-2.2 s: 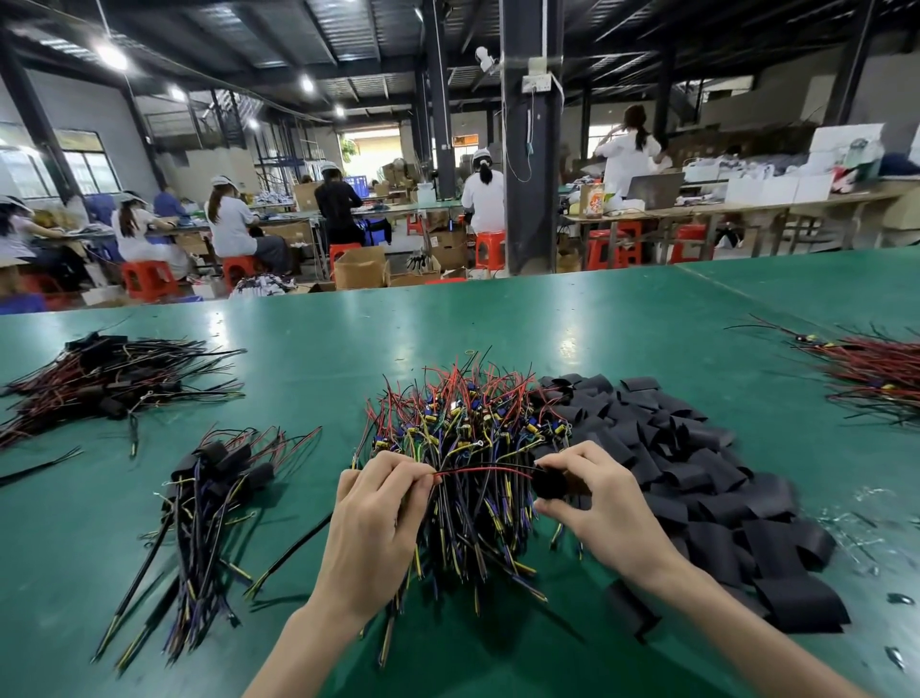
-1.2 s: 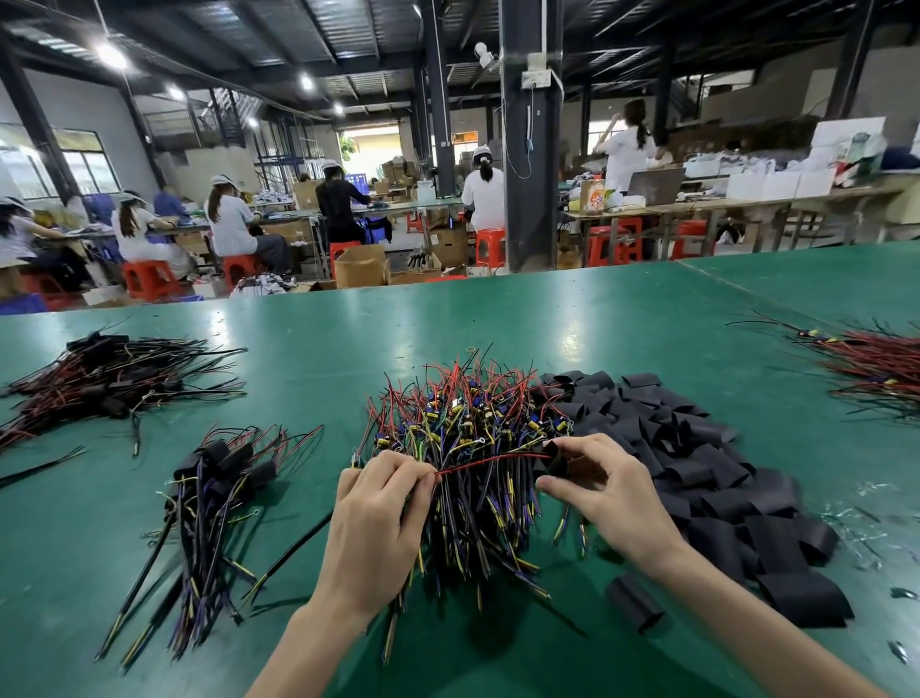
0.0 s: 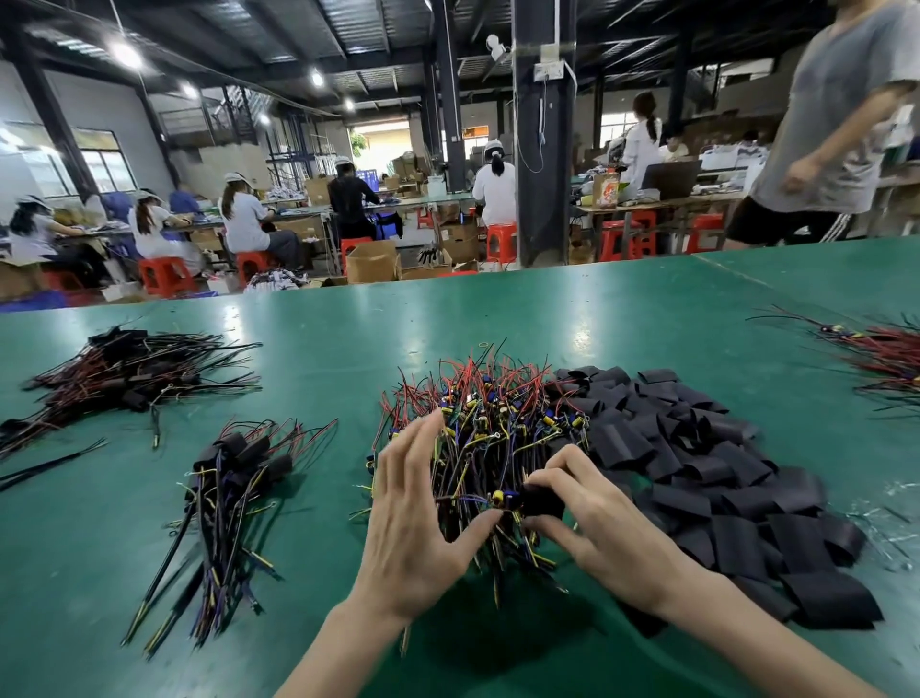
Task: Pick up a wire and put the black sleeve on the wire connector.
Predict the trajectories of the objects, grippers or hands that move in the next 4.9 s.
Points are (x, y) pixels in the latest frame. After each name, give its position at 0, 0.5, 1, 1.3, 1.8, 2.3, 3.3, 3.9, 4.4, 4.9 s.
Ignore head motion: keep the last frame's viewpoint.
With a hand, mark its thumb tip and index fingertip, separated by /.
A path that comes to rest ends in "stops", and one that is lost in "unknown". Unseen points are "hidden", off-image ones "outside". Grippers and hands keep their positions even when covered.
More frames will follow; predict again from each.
wire with connector: (496, 499) (488, 498) (491, 507) (493, 511) (491, 508) (490, 508) (492, 511) (494, 516) (488, 519) (491, 510)
black sleeve: (540, 501) (541, 497) (538, 504) (538, 508) (532, 508) (532, 508) (526, 519) (522, 522) (513, 523) (519, 509)
left hand: (500, 506)/(448, 414) (494, 508)/(487, 500) (488, 502)/(488, 509) (488, 503)/(487, 507) (482, 499)/(485, 513) (482, 497)/(485, 513) (494, 506)/(494, 518) (496, 511)/(492, 520) (476, 524)/(484, 522) (494, 504)/(492, 496)
right hand: (521, 518)/(521, 485) (525, 517)/(521, 477) (521, 526)/(512, 477) (521, 529)/(511, 483) (531, 533)/(512, 483) (526, 532)/(512, 484) (508, 543)/(497, 495) (513, 537)/(497, 489) (515, 547)/(495, 491) (513, 526)/(502, 465)

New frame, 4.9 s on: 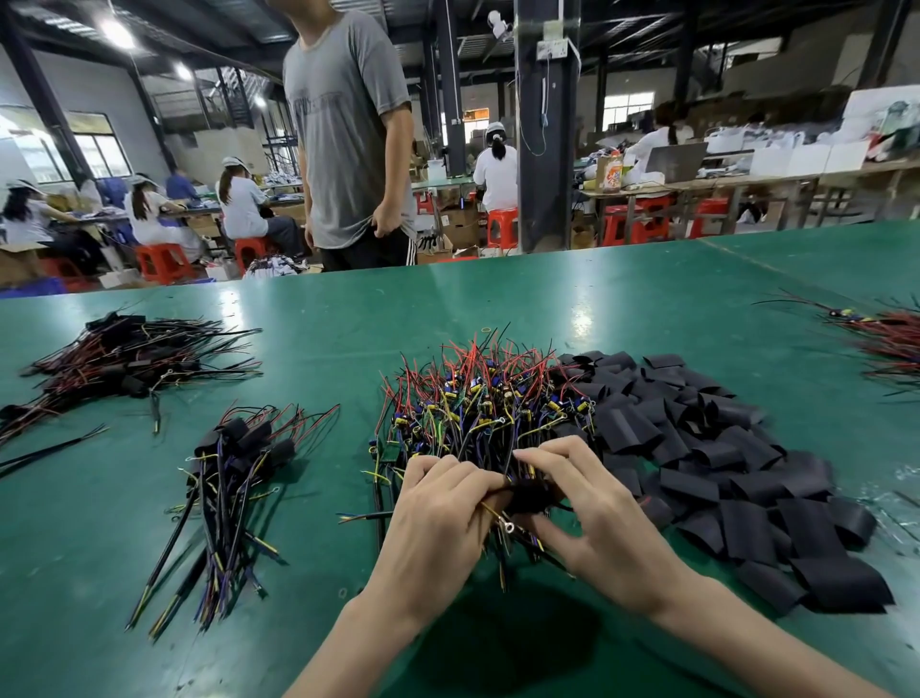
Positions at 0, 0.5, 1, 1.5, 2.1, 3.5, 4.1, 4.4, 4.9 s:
wire with connector: (500, 496) (502, 494) (498, 496) (509, 496) (515, 496) (491, 487) (292, 416) (199, 459) (212, 466)
black sleeve: (529, 495) (530, 496) (523, 498) (531, 496) (539, 502) (524, 484) (332, 390) (223, 439) (240, 436)
left hand: (502, 490)/(501, 482) (510, 487)/(500, 489) (509, 486)/(501, 481) (506, 480)/(503, 481) (508, 480)/(515, 482) (499, 475)/(497, 475) (307, 403)/(301, 406) (199, 455)/(173, 454) (238, 456)/(225, 441)
right hand: (523, 512)/(511, 451) (522, 513)/(506, 463) (523, 513)/(498, 463) (528, 492)/(507, 486) (540, 500)/(515, 487) (525, 503)/(515, 494) (561, 458)/(556, 414) (572, 469)/(561, 440) (605, 444)/(625, 453)

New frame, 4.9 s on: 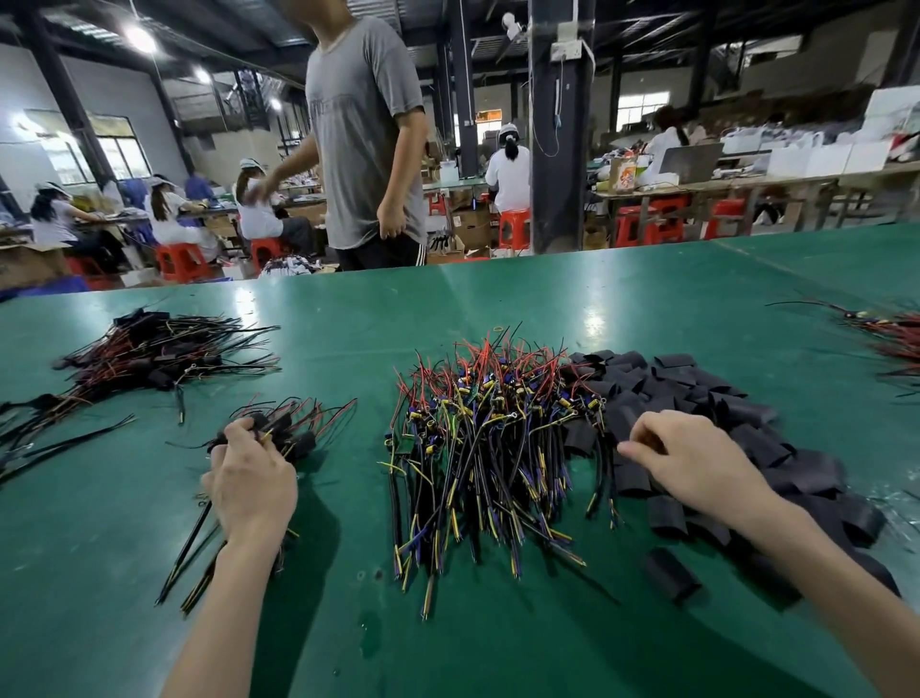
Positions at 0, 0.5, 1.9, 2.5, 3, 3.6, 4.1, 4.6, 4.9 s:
wire with connector: hidden hidden (422, 441) (425, 446) (428, 452) (460, 473) (500, 481) (507, 482) (508, 486)
black sleeve: hidden (625, 459) (597, 441) (587, 452) (589, 440) (568, 464) (545, 479) (551, 482) (550, 486)
left hand: (262, 445)/(249, 431) (284, 443)/(268, 441) (445, 439)/(454, 429) (449, 442)/(456, 441) (452, 451)/(458, 447) (462, 490)/(500, 425) (510, 489)/(516, 463) (517, 491)/(521, 465) (517, 493)/(525, 467)
right hand: (615, 438)/(635, 448) (615, 474)/(615, 446) (576, 467)/(580, 428) (565, 483)/(571, 440) (565, 470)/(575, 430) (569, 496)/(554, 444) (548, 502)/(529, 451) (546, 499)/(529, 455) (545, 502)/(528, 459)

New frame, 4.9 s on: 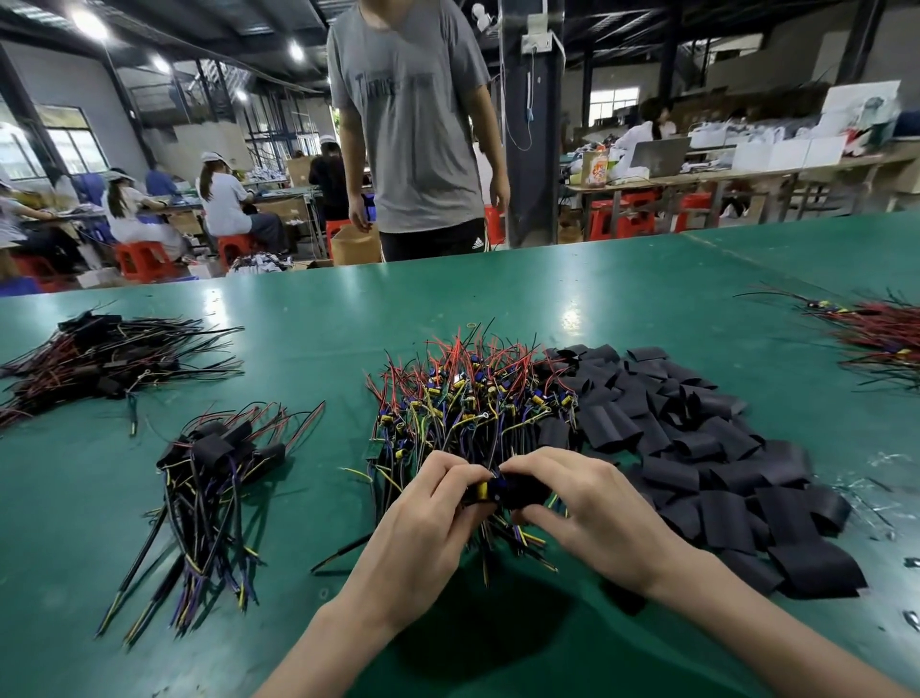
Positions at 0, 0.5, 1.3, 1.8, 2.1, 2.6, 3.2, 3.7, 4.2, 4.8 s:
wire with connector: (477, 492) (478, 494) (479, 504) (481, 495) (478, 499) (477, 503) (197, 446) hidden hidden hidden
black sleeve: (522, 491) (525, 493) (513, 506) (521, 495) (516, 500) (509, 507) (220, 415) hidden hidden hidden
black sleeve: hidden hidden hidden hidden hidden hidden hidden (619, 471) (588, 450) (592, 426)
left hand: (487, 500)/(495, 472) (484, 504)/(491, 472) (493, 518)/(490, 466) (474, 494)/(474, 497) (480, 493)/(481, 495) (481, 501)/(484, 502) (204, 440)/(197, 438) (320, 445)/(303, 426) (435, 376)/(427, 372) (423, 380)/(431, 382)
right hand: (516, 507)/(498, 463) (511, 518)/(498, 477) (513, 521)/(494, 488) (507, 514)/(496, 473) (507, 517)/(491, 474) (503, 522)/(490, 485) (587, 431)/(589, 393) (603, 499)/(614, 473) (604, 478)/(579, 448) (585, 444)/(588, 395)

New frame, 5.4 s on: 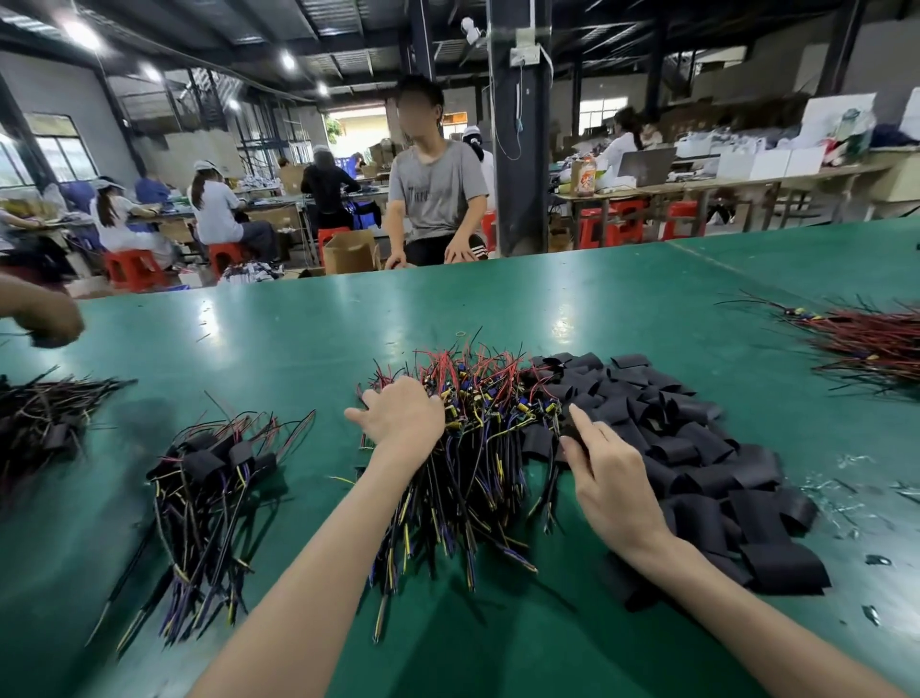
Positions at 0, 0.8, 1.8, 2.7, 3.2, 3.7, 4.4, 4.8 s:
wire with connector: (410, 417) (335, 369) (385, 467) (402, 481) (408, 484) (456, 492) (460, 504) (463, 500)
black sleeve: (572, 429) (577, 446) (562, 447) (556, 446) (543, 465) (496, 499) stops
left hand: (428, 394)/(409, 401) (340, 332)/(359, 327) (370, 450)/(403, 452) (389, 470)/(423, 476) (398, 465)/(429, 476) (456, 479)/(470, 476) (465, 484)/(472, 483) (465, 480)/(468, 484)
right hand: (564, 440)/(569, 404) (574, 441)/(561, 435) (541, 467)/(534, 417) (540, 471)/(541, 411) (548, 487)/(523, 430) (507, 524)/(480, 459) (497, 518)/(475, 464) (490, 519)/(475, 472)

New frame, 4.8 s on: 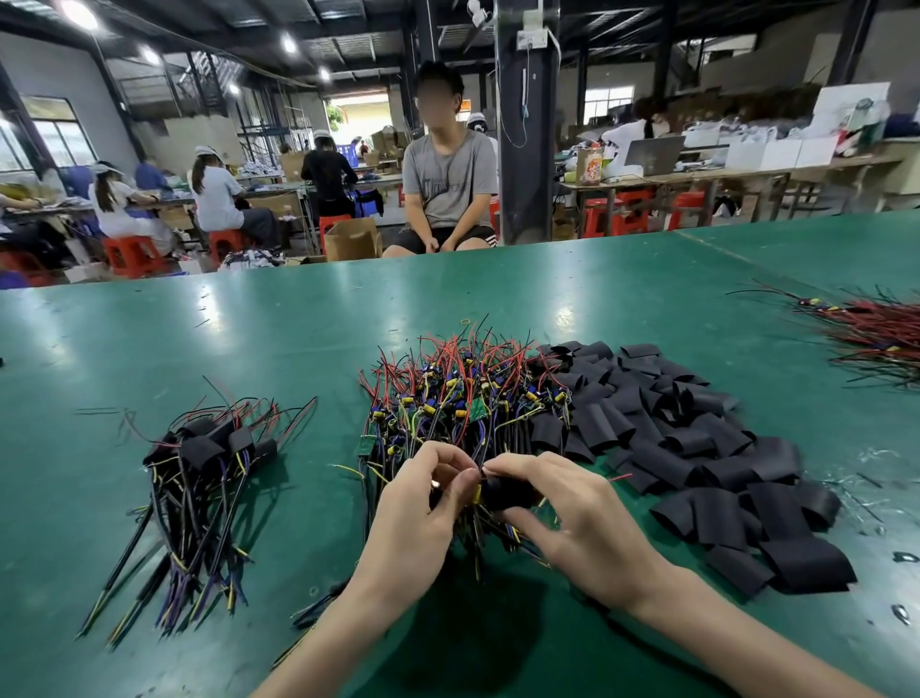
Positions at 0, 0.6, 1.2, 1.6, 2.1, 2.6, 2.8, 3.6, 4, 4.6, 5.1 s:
wire with connector: (471, 492) (480, 481) (478, 483) (479, 482) (471, 487) (470, 486) (470, 484) (183, 475) hidden hidden hidden
black sleeve: (507, 491) (522, 480) (517, 480) (519, 481) (512, 488) (508, 493) (505, 491) (218, 440) hidden hidden hidden
wire with connector: hidden hidden hidden hidden hidden hidden hidden hidden hidden (449, 425) (421, 382)
black sleeve: (637, 575) (637, 575) (637, 575) (637, 575) (637, 575) (637, 575) (637, 575) (637, 575) (600, 523) (569, 498) (578, 496)
left hand: (473, 471)/(476, 475) (471, 464)/(460, 441) (481, 479)/(475, 492) (485, 482)/(483, 484) (486, 490)/(473, 472) (487, 494)/(475, 465) (483, 489)/(474, 456) (211, 472)/(190, 456) (347, 428)/(347, 411) (476, 410)/(463, 403) (441, 341)/(451, 360)
right hand: (499, 512)/(484, 463) (501, 496)/(502, 461) (497, 500)/(496, 453) (494, 502)/(492, 452) (494, 507)/(489, 458) (494, 511)/(483, 464) (492, 510)/(481, 458) (572, 501)/(573, 473) (581, 545)/(575, 496) (535, 511)/(560, 480) (560, 507)/(546, 468)

